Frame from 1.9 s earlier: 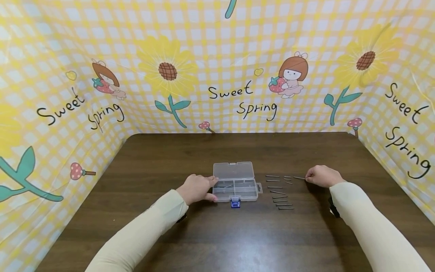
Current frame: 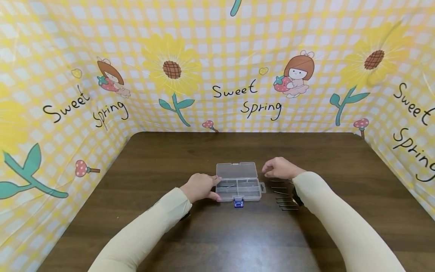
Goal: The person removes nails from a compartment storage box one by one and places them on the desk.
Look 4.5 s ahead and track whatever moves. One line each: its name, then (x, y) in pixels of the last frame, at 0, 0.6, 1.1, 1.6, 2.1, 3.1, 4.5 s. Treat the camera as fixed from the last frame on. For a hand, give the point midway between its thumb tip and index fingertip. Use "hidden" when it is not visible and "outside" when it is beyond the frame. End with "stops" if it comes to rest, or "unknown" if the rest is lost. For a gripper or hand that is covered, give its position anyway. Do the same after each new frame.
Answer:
right hand: (256, 174) (232, 178) (222, 184) (223, 186) (222, 185) (249, 178) unknown

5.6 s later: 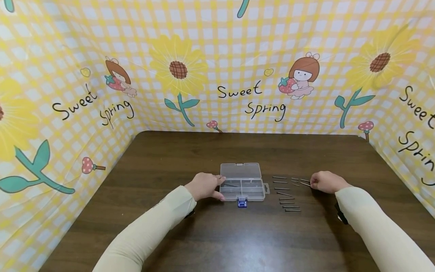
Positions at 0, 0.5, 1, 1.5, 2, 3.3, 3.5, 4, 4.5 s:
right hand: (303, 186) (299, 184) (283, 180) (264, 176) (238, 180) (227, 186) (228, 185) (228, 184) (233, 181)

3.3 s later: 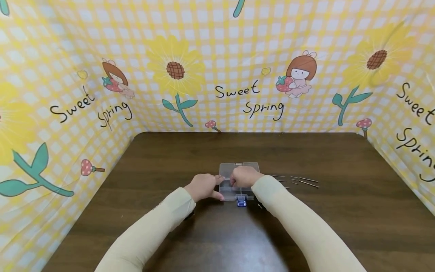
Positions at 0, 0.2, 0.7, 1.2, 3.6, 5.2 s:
long silver nail: hidden hidden hidden (241, 187) (311, 188) (309, 190)
right hand: (226, 186) (227, 185) (227, 184) (232, 180) (306, 189) unknown

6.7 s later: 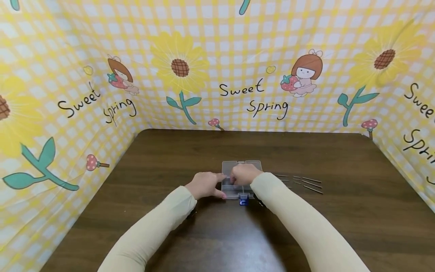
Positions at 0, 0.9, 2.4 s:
right hand: (226, 185) (230, 181) (313, 194)

